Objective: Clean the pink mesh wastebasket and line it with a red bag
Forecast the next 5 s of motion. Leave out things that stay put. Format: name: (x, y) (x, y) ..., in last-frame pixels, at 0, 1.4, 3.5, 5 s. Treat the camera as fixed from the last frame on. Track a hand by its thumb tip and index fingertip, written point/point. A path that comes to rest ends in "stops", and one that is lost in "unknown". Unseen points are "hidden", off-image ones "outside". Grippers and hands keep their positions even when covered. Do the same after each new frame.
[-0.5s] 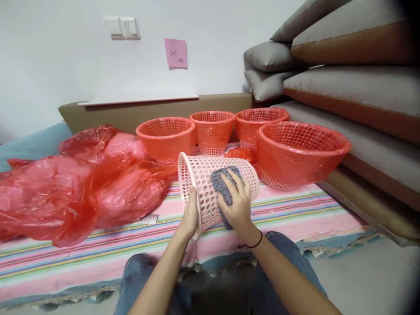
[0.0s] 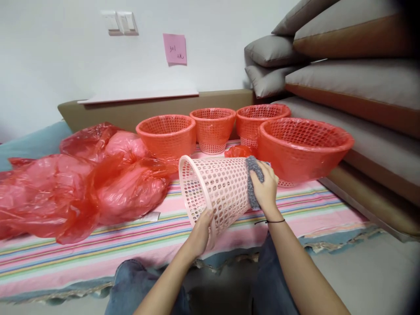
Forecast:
grey scrubbing cloth: (255, 182) (220, 189) (223, 201) (240, 190)
left hand: (215, 206)/(229, 204) (211, 200)/(219, 207) (216, 202)/(215, 210) (232, 241)/(235, 234)
right hand: (253, 170)/(254, 161) (216, 206)/(211, 188) (232, 221)/(226, 219) (242, 197)/(239, 179)

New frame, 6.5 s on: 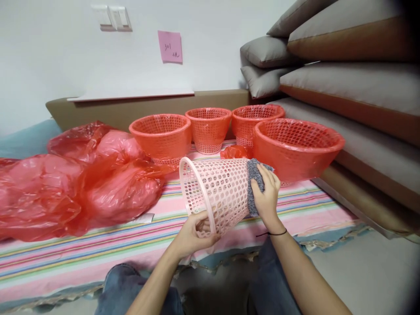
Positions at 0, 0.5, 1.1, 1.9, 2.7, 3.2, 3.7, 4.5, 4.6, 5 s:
pink mesh wastebasket: (218, 191) (216, 188) (213, 191) (214, 202) (211, 189) (212, 190) (213, 192) (211, 196) stops
grey scrubbing cloth: (255, 186) (231, 189) (232, 192) (257, 186) (243, 187) (220, 197) (234, 194) (225, 196) (225, 197) (221, 201)
left hand: (223, 237)/(224, 218) (225, 234)/(224, 219) (205, 204)/(213, 209) (211, 212)/(216, 187) (223, 236)/(222, 209) (208, 204)/(203, 219) (216, 215)/(208, 227) (230, 245)/(226, 241) (230, 244)/(226, 239) (217, 214)/(221, 199)
right hand: (252, 180)/(254, 165) (233, 195)/(227, 177) (229, 200)/(228, 181) (257, 180)/(258, 167) (240, 183)/(244, 166) (220, 208)/(216, 187) (230, 197)/(233, 176) (226, 209)/(222, 188) (223, 216)/(218, 194) (219, 221)/(215, 200)

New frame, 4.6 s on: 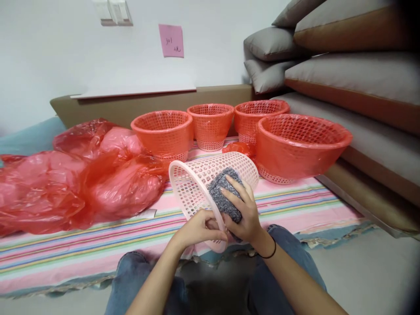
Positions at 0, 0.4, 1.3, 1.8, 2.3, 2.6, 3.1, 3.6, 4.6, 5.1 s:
pink mesh wastebasket: (212, 192) (214, 192) (212, 188) (213, 188) (193, 185) (206, 188) (194, 208) (193, 207) (213, 200) (209, 194)
grey scrubbing cloth: (226, 193) (222, 198) (259, 189) (261, 188) (246, 190) (254, 189) (263, 195) (267, 195) (268, 189) (265, 194)
left hand: (231, 240)/(227, 235) (218, 210)/(222, 195) (192, 207)/(192, 198) (187, 208)/(183, 206) (166, 190)/(162, 186) (179, 206)/(174, 198) (142, 212)/(137, 206) (143, 202)/(139, 196) (180, 188)/(170, 170) (229, 163)/(221, 160)
right hand: (224, 212)/(219, 190) (220, 217)/(216, 196) (259, 178)/(257, 169) (261, 178)/(259, 169) (246, 185)/(251, 171) (253, 181)/(254, 168) (255, 175)/(249, 173) (262, 177)/(254, 174) (264, 178)/(260, 167) (261, 190)/(257, 174)

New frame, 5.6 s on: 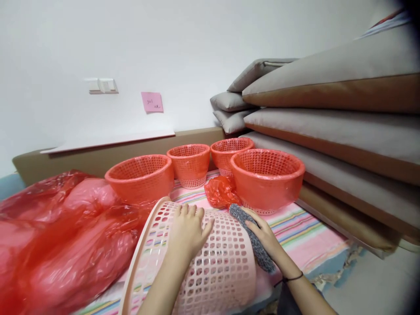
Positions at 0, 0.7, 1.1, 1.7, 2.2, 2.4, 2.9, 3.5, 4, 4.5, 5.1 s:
pink mesh wastebasket: (192, 262) (190, 250) (192, 243) (192, 243) (192, 241) (190, 239) (192, 224) (192, 232) (191, 231) (192, 238) (193, 228)
grey scrubbing cloth: (253, 236) (249, 234) (250, 248) (249, 254) (246, 251) (244, 250) (239, 255) (240, 251) (239, 249) (244, 246) (242, 246)
left hand: (211, 217)/(202, 211) (211, 209)/(202, 198) (213, 203)/(205, 199) (214, 203)/(205, 199) (210, 198)/(205, 196) (206, 217)/(198, 204) (205, 204)/(197, 194) (185, 211)/(180, 191) (151, 242)/(153, 258) (139, 262)/(149, 255) (145, 237)/(159, 237)
right hand: (244, 220)/(238, 209) (243, 219)/(237, 208) (245, 243)/(239, 225) (245, 241)/(243, 223) (242, 244)/(239, 228) (240, 237)/(238, 221) (237, 241)/(236, 225) (238, 238)/(238, 223) (237, 234)/(239, 220) (242, 230)/(243, 216) (239, 235)/(240, 220)

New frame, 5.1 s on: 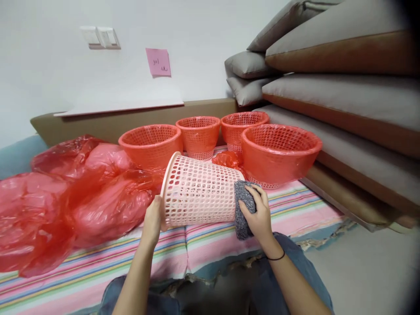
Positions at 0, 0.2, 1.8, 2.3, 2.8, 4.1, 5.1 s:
left hand: (160, 193)/(171, 196) (163, 204)/(171, 205) unknown
right hand: (243, 199)/(245, 187) (243, 197)/(246, 185) (241, 195)/(244, 183) (247, 190)/(249, 180) (239, 202)/(239, 189) (250, 192)/(253, 184) (245, 200)/(246, 187)

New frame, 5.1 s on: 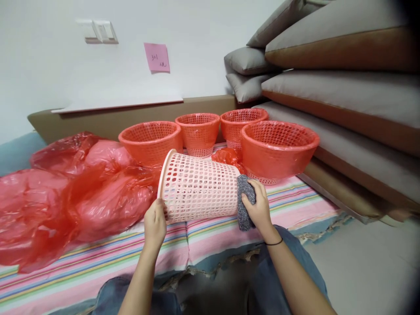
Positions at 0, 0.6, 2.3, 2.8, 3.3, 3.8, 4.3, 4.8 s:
pink mesh wastebasket: (198, 186) (192, 183) (169, 180) (182, 185) (178, 176) stops
grey scrubbing cloth: (245, 201) (266, 199) (250, 202) (250, 202) (250, 202) hidden hidden hidden
empty red plastic bag: (227, 157) (227, 157) (225, 158) (246, 152) outside (362, 195) (351, 193) (317, 233)
left hand: (160, 199)/(163, 214) (188, 215)/(186, 207) (172, 202)/(167, 202) (174, 213)/(171, 210) (204, 239)/(177, 195) (277, 203)/(253, 177) (250, 238)/(263, 219) (185, 241)/(177, 230)
right hand: (244, 195)/(245, 182) (269, 186)/(268, 181) (229, 179)/(225, 177) unknown

